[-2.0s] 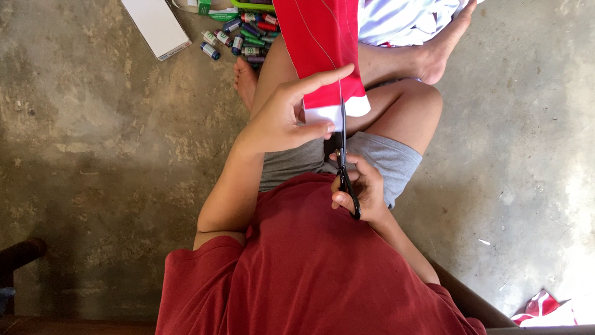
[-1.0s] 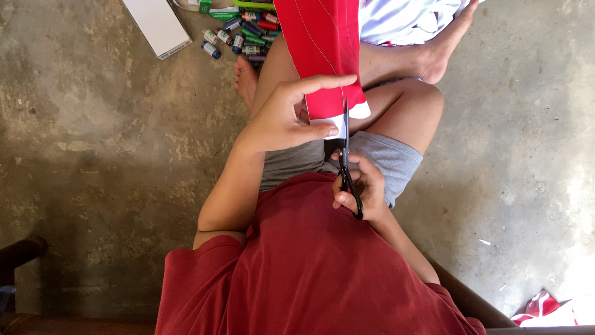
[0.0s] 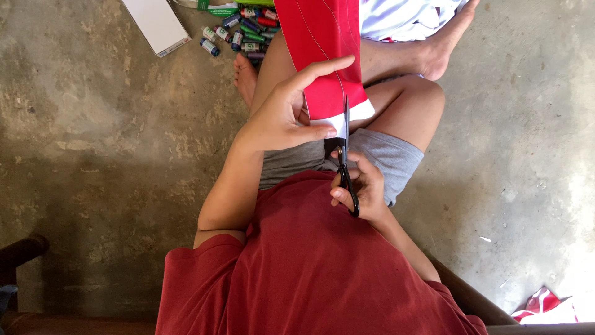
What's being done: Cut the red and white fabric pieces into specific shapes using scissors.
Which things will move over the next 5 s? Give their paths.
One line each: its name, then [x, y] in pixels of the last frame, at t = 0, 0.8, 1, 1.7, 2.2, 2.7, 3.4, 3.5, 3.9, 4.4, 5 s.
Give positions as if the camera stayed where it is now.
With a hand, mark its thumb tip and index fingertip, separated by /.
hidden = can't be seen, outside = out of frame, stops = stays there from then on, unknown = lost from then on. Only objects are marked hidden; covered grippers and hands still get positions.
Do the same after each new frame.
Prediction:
black scissors: [344, 158] [343, 156] [342, 155] [341, 153] [364, 110] [402, 15] [370, 106] [379, 95] [392, 61] [346, 49] [426, 63]
red pinstriped fabric with white backing: [324, 52] [324, 53] [324, 54] [322, 54] [315, 64] [321, 13] [336, 39] [339, 30] [345, 1] outside [349, 22]
left hand: [339, 128]/[349, 64] [336, 131]/[348, 66] [336, 132]/[347, 66] [333, 131]/[343, 65] [319, 141]/[333, 137] [310, 80]/[328, 64] [325, 136]/[331, 123] [337, 132]/[341, 120] [370, 159]/[358, 155] [368, 169]/[373, 151] [320, 90]/[325, 101]
right hand: [332, 191]/[335, 155] [328, 186]/[335, 153] [327, 186]/[335, 152] [325, 184]/[332, 153] [350, 116]/[354, 107] [367, 40]/[378, 26] [349, 122]/[362, 108] [356, 112]/[369, 103] [379, 68]/[390, 61] [339, 78]/[350, 54] [393, 82]/[408, 67]

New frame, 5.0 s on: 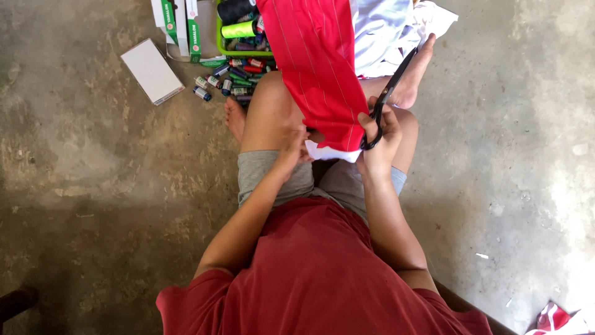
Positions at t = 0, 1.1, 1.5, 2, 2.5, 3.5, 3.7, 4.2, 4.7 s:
black scissors: [383, 98] [387, 71] [375, 104] [383, 115] [388, 119] [355, 177] [351, 181] [350, 186] [348, 188]
red pinstriped fabric with white backing: [318, 70] [301, 70] [298, 84] [301, 88] [303, 86] [306, 67] [303, 67] [304, 73] [303, 74]
left hand: [300, 127]/[307, 136] [277, 97]/[271, 80] [277, 134]/[283, 113] [299, 151]/[303, 132] [310, 153]/[315, 139] [320, 126]/[330, 89] [318, 125]/[330, 94] [326, 139]/[327, 92] [326, 140]/[328, 86]
right hand: [358, 115]/[369, 102] [347, 104]/[369, 89] [348, 127]/[371, 108] [363, 133]/[377, 119] [367, 130]/[381, 120] [361, 211]/[352, 171] [361, 216]/[350, 177] [369, 223]/[349, 183] [359, 222]/[345, 183]

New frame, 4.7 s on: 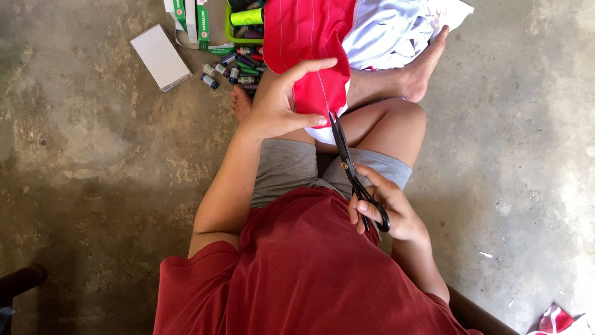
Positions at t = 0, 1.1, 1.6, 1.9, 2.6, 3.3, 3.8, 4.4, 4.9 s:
black scissors: [350, 171] [354, 175] [347, 168] [341, 168] [339, 173] stops
red pinstriped fabric with white backing: [309, 50] [309, 61] [310, 60] [309, 61] [307, 68] [304, 72] [302, 73] stops
left hand: [329, 121]/[334, 64] [323, 131]/[341, 74] [331, 135]/[341, 71] [329, 136]/[339, 67] [328, 143]/[336, 68] [324, 145]/[333, 68] [323, 146]/[330, 68] [325, 149]/[329, 69] [329, 156]/[337, 80]
right hand: [358, 205]/[347, 167] [360, 201]/[346, 173] [353, 199]/[346, 164] [340, 203]/[342, 163] [336, 212]/[339, 163] [332, 215]/[338, 165] [328, 212]/[337, 164] [322, 211]/[335, 165] [331, 215]/[337, 164]

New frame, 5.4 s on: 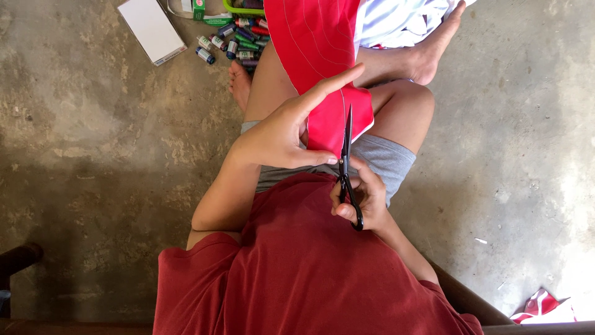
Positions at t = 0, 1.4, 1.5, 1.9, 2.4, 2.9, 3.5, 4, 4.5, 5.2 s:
black scissors: [345, 167] [344, 166] [344, 166] [343, 166] [339, 166] [342, 116] [408, 29] [353, 104] [446, 88] [365, 176]
red pinstriped fabric with white backing: [320, 60] [319, 65] [318, 65] [318, 66] [315, 62] [312, 62] [328, 28] [321, 50] [323, 53] [328, 25]
left hand: [341, 155]/[357, 71] [339, 158]/[357, 76] [338, 158]/[357, 75] [337, 157]/[358, 77] [330, 137]/[339, 66] [311, 149]/[319, 143] [292, 85]/[306, 64] [292, 140]/[306, 122] [320, 122]/[328, 88] [348, 96]/[355, 30]
right hand: [341, 211]/[346, 154] [330, 201]/[345, 154] [330, 201]/[345, 154] [328, 199]/[345, 153] [327, 194]/[340, 153] [318, 118]/[325, 112] [357, 51]/[403, 25] [333, 122]/[345, 108] [400, 109]/[432, 91] [370, 219]/[354, 167]

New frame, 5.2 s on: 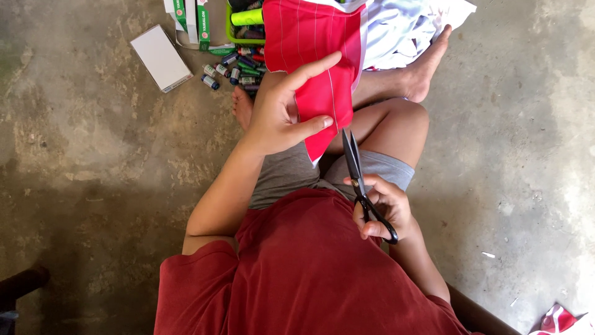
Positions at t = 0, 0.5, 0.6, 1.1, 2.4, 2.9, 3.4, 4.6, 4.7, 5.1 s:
black scissors: [360, 189] [353, 181] [352, 180] [345, 179] stops
red pinstriped fabric with white backing: [316, 56] [312, 60] [312, 61] [315, 69] [313, 81] [312, 85] stops
left hand: [337, 116]/[340, 59] [331, 119]/[337, 67] [331, 120]/[337, 68] [331, 138]/[342, 80] [335, 153]/[339, 88] [335, 158]/[342, 98] [335, 158]/[344, 103] [329, 141]/[337, 100] [331, 145]/[340, 101] [337, 154]/[342, 99]
right hand: [365, 230]/[349, 181] [355, 217]/[342, 179] [355, 218]/[341, 180] [344, 215]/[334, 177] [325, 212]/[333, 178] [327, 209]/[333, 178] [326, 207]/[333, 177] [325, 212]/[327, 177] [325, 212]/[328, 177] [325, 209]/[336, 174]

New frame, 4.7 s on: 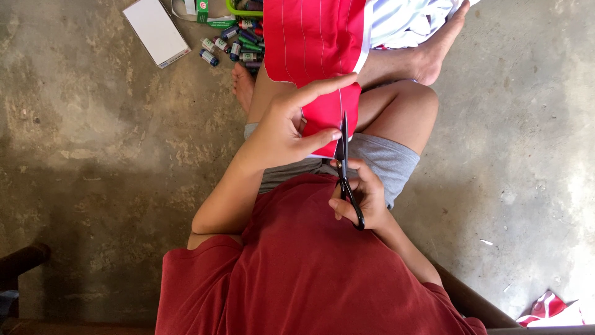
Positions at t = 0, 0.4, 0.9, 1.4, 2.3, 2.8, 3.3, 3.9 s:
red pinstriped fabric with white backing: [316, 63] [318, 65] [318, 66] [318, 68] [320, 72] [321, 74] stops
left hand: [339, 132]/[351, 83] [346, 142]/[354, 81] [346, 144]/[354, 83] [343, 145]/[354, 87] [344, 153]/[355, 92] [342, 155]/[355, 96] [340, 156]/[354, 97] [339, 155]/[350, 93]

